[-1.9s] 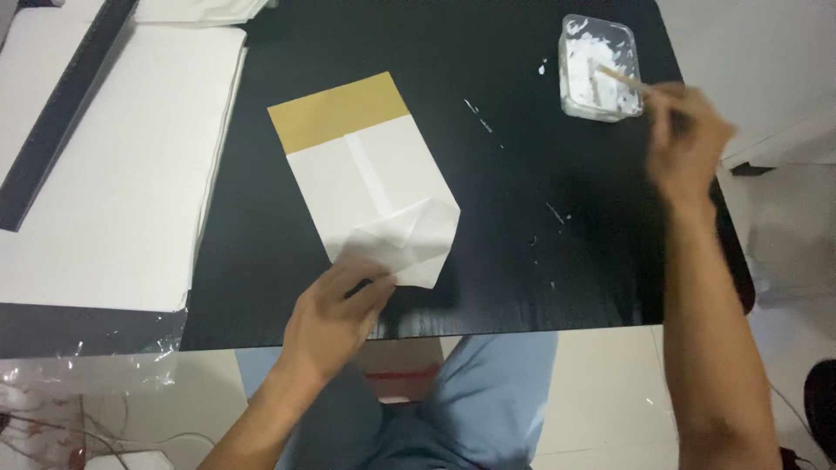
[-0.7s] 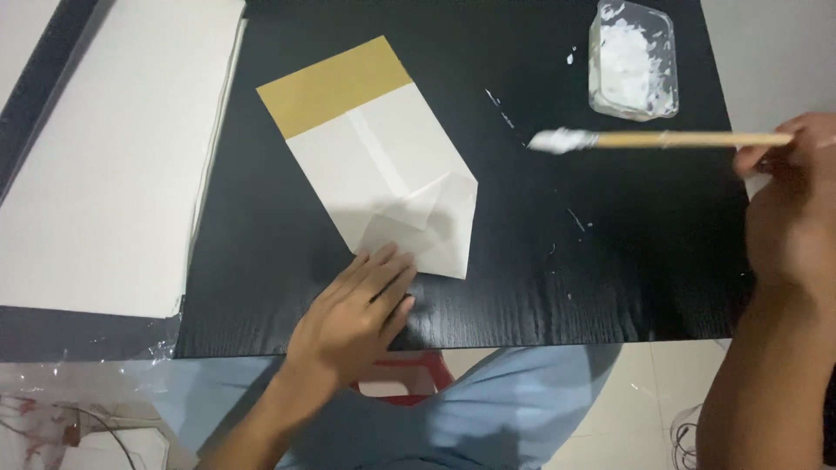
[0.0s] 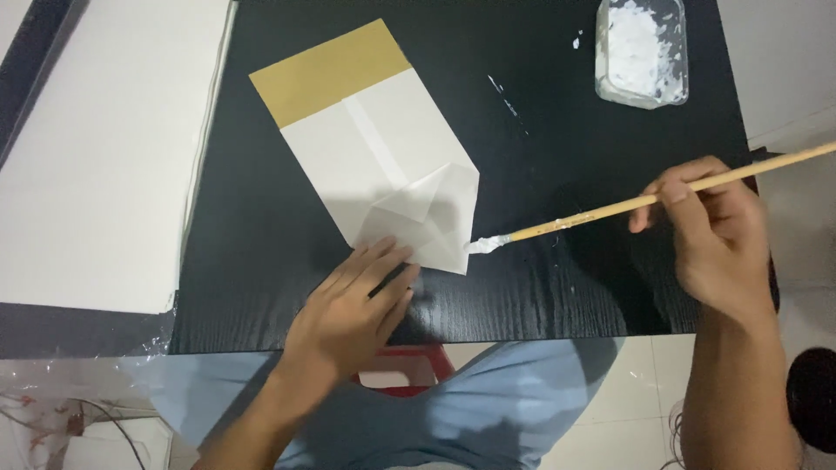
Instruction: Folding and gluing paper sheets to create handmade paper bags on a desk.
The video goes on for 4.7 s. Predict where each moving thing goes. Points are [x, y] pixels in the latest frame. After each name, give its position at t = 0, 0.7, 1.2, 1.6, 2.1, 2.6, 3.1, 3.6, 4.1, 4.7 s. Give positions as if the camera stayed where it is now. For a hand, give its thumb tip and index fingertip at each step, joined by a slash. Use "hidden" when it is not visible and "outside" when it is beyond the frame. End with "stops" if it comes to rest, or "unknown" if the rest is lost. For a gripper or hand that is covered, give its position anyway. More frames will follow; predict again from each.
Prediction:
white paper bag: [383, 167] [383, 167] [383, 167] [383, 167] [383, 167] [383, 167] [383, 167] [388, 224] stops
yellow cardboard template: [332, 74] [332, 74] [332, 74] [332, 74] [332, 74] [332, 74] [332, 74] [357, 117] [369, 119] [369, 118]
wooden glue brush: [656, 198] [654, 196] [623, 204] [623, 213] [638, 225] [643, 230] [647, 225] [737, 117] [658, 131] [658, 131]
left hand: [407, 297]/[414, 271] [408, 297]/[414, 272] [399, 293]/[398, 260] [394, 291]/[395, 258] [394, 291]/[396, 260] [393, 291]/[394, 259] [393, 291]/[396, 260] [428, 360]/[407, 292] [388, 302]/[381, 298] [402, 347]/[426, 277]
right hand: [666, 185]/[651, 194] [658, 183]/[644, 192] [606, 203]/[592, 205] [595, 214]/[579, 216] [627, 220]/[613, 219] [621, 221]/[606, 226] [648, 210]/[637, 210] [733, 127]/[727, 109] [669, 173]/[679, 97] [446, 330]/[428, 304]

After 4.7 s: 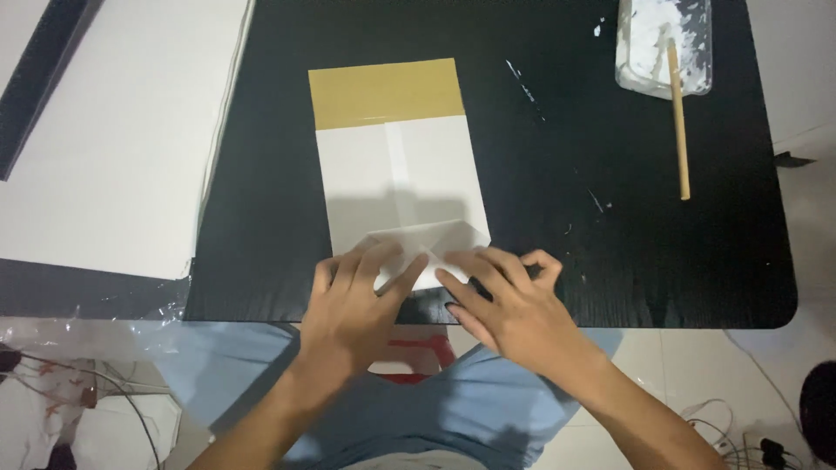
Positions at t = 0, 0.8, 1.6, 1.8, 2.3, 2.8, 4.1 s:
white paper bag: [402, 202] [393, 186] [404, 176] [402, 185] [411, 239] [442, 246] [421, 292]
yellow cardboard template: [387, 94] [372, 82] [393, 69] [391, 78] [395, 126] [416, 144] [300, 199]
left hand: [409, 325]/[437, 255] [395, 257]/[403, 250] [399, 239]/[401, 199] [404, 272]/[399, 249] [404, 345]/[405, 327] [440, 328]/[433, 323] [313, 197]/[245, 105]
right hand: [455, 308]/[438, 282] [414, 229]/[411, 210] [432, 222]/[436, 217] [429, 276]/[432, 240] [451, 324]/[438, 310] [517, 307]/[492, 311] [480, 351]/[484, 305]

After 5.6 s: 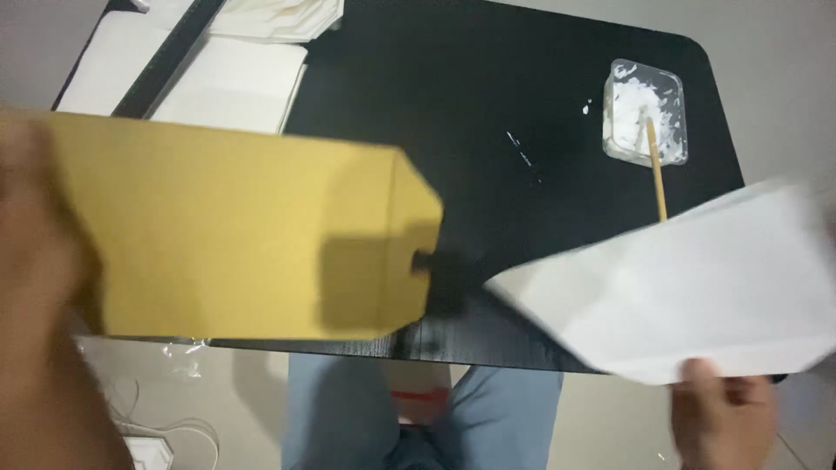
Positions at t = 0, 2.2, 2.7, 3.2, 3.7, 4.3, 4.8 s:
white paper bag: [692, 290] hidden outside stops
yellow cardboard template: [242, 228] [482, 251] stops
black ruler: [170, 55] [68, 27] [118, 53] [122, 55] [114, 49] [117, 55] [124, 59]
left hand: [19, 134]/[63, 158] [109, 83]/[91, 60] [134, 104]/[122, 91] [132, 105]/[121, 91] [127, 101]/[116, 87] [128, 103]/[118, 89] [127, 105]/[116, 94]

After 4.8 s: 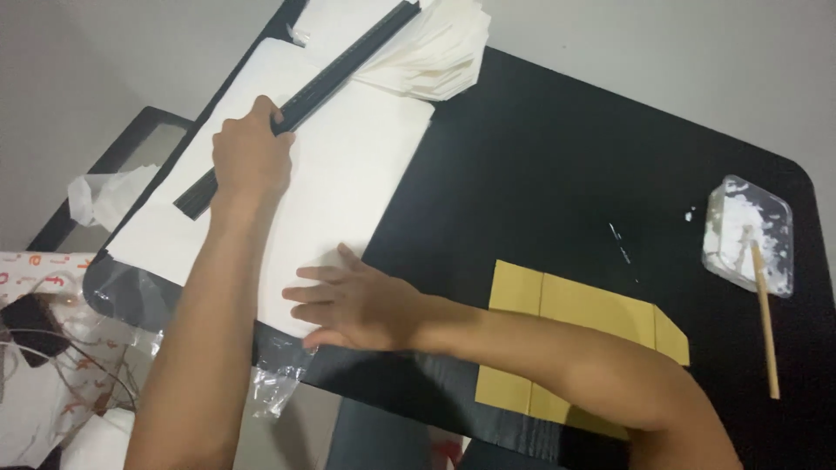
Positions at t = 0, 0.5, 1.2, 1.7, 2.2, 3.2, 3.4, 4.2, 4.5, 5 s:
yellow cardboard template: [581, 342] [581, 342] [581, 342] [581, 342] [581, 342] [581, 342] [603, 361] outside [761, 307] [531, 296]
black ruler: [303, 104] [303, 108] [304, 108] [300, 104] [302, 105] [323, 121] stops
white paper sheet: [298, 189] [300, 196] [299, 191] [300, 187] [303, 188] [439, 306] [437, 294] [503, 318] [513, 321] [529, 340]
left hand: [283, 138]/[275, 126] [286, 139]/[274, 127] [285, 139]/[276, 126] [290, 136]/[275, 128] [292, 137]/[278, 126] [449, 267]/[446, 249] [468, 284]/[469, 261] [528, 316]/[548, 301] [511, 347]/[528, 318] [484, 357]/[487, 331]
right hand: [310, 344]/[297, 314] [315, 329]/[326, 335] [300, 313]/[306, 275] [324, 275]/[322, 277] [318, 316]/[322, 276] [504, 461]/[507, 443] outside/[569, 377] outside outside/[803, 406] [515, 337]/[543, 303]

